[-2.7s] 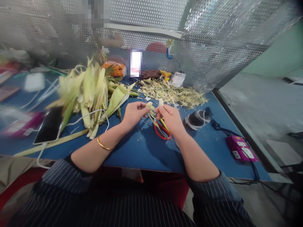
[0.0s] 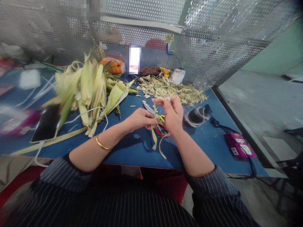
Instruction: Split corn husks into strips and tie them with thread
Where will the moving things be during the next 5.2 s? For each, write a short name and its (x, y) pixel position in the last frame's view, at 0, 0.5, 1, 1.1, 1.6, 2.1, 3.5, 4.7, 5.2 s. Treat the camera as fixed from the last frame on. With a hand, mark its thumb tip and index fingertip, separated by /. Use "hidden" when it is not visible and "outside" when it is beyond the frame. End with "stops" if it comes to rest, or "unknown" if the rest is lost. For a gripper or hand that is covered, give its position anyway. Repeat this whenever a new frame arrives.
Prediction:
woven corn husk strips: (156, 118) (151, 107) (151, 107) (150, 105) (146, 102) (143, 102) (156, 110) (154, 114) (156, 112)
left hand: (161, 122)/(157, 125) (155, 107)/(151, 112) (154, 110)/(150, 113) (153, 106)/(150, 110) (150, 101)/(149, 105) (148, 99)/(147, 101) (157, 111)/(156, 114) (156, 115)/(153, 122) (159, 120)/(154, 127)
right hand: (166, 98)/(165, 101) (154, 107)/(155, 110) (158, 103)/(155, 104) (163, 100)/(162, 95) (142, 114)/(147, 122) (137, 124)/(142, 130) (154, 104)/(155, 109) (157, 104)/(161, 96) (153, 108)/(156, 112)

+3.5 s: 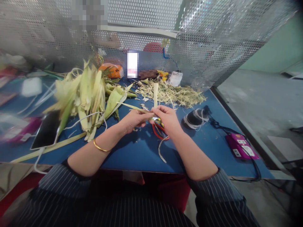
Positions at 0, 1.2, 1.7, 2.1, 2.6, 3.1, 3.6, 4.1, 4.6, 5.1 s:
woven corn husk strips: (153, 113) (152, 117) (154, 116) (155, 118) (147, 109) (149, 110) (154, 113) (148, 114) (147, 104) (147, 105)
left hand: (155, 114)/(154, 117) (154, 119)/(151, 125) (157, 123)/(152, 130) (159, 122)/(154, 128) (152, 108)/(148, 114) (150, 105)/(151, 115) (156, 115)/(154, 121) (152, 126)/(155, 129) (150, 107)/(150, 103) (151, 109)/(151, 104)
right hand: (151, 108)/(152, 113) (154, 107)/(158, 100) (151, 112)/(154, 115) (154, 108)/(153, 109) (149, 112)/(152, 117) (153, 107)/(151, 113) (155, 106)/(155, 109) (148, 114)/(149, 118) (148, 112)/(149, 116) (148, 115)/(150, 120)

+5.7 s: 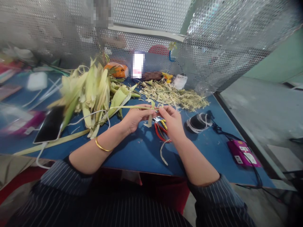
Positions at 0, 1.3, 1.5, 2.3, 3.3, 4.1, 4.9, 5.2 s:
woven corn husk strips: (153, 109) (158, 105) (158, 106) (148, 110) (151, 115) (148, 112) (146, 109) (144, 108)
left hand: (158, 111)/(156, 109) (154, 108)/(157, 102) (152, 100)/(156, 104) (150, 112)/(151, 108) (156, 118)/(154, 119) (151, 114)/(149, 112) (147, 109)/(146, 108) (145, 107)/(146, 108)
right hand: (159, 108)/(158, 111) (160, 108)/(162, 113) (160, 109)/(163, 114) (149, 115)/(152, 121) (153, 112)/(158, 118) (145, 121)/(151, 127) (149, 117)/(152, 123) (149, 116)/(152, 114)

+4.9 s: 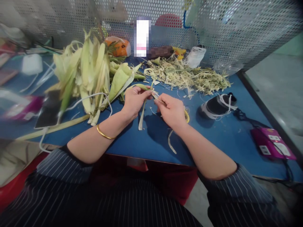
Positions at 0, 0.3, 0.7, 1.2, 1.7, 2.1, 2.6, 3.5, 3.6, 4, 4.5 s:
woven corn husk strips: (151, 90) (149, 89) (163, 86) (155, 92) (153, 92) (153, 87) (154, 91) (165, 85) (163, 85) (153, 90) (153, 91)
left hand: (153, 91)/(152, 90) (150, 89)/(151, 89) (159, 90)/(155, 96) (158, 86)/(155, 81) (158, 89)/(151, 93) (154, 80)/(155, 84) (159, 93)/(160, 91) (148, 77)/(149, 88) (154, 80)/(155, 94) (156, 90)/(157, 88) (159, 93)/(158, 96)
right hand: (155, 100)/(158, 107) (155, 98)/(159, 96) (162, 95)/(162, 100) (158, 97)/(159, 104) (155, 101)/(157, 108) (164, 92)/(161, 94) (164, 90)/(162, 97) (162, 93)/(163, 95) (160, 93)/(162, 95) (151, 101)/(153, 108) (156, 99)/(157, 105)

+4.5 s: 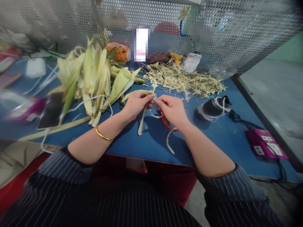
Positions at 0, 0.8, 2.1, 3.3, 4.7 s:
woven corn husk strips: (152, 93) (158, 106) (154, 98) (149, 93) (152, 94)
left hand: (158, 95)/(157, 98) (162, 108)/(158, 114) (157, 93)/(158, 101) (150, 94)/(152, 90) (155, 96)/(151, 95)
right hand: (155, 101)/(156, 107) (158, 98)/(160, 102) (163, 95)/(161, 96) (156, 104)/(149, 96) (162, 95)/(160, 94)

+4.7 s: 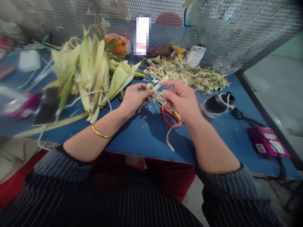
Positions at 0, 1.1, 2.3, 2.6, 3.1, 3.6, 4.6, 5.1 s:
woven corn husk strips: (152, 90) (157, 93) (168, 110) (169, 110) (165, 106) (158, 96) (151, 93) (150, 93)
left hand: (156, 91)/(152, 91) (157, 95)/(154, 95) (166, 113)/(167, 114) (170, 116)/(169, 120) (167, 109)/(162, 113) (161, 99)/(157, 102) (156, 90)/(154, 93) (155, 91)/(154, 92)
right hand: (163, 91)/(161, 90) (162, 97)/(163, 106) (167, 88)/(167, 95) (177, 77)/(176, 88) (171, 79)/(169, 83) (163, 93)/(165, 98) (146, 116)/(140, 116) (143, 120)/(138, 119)

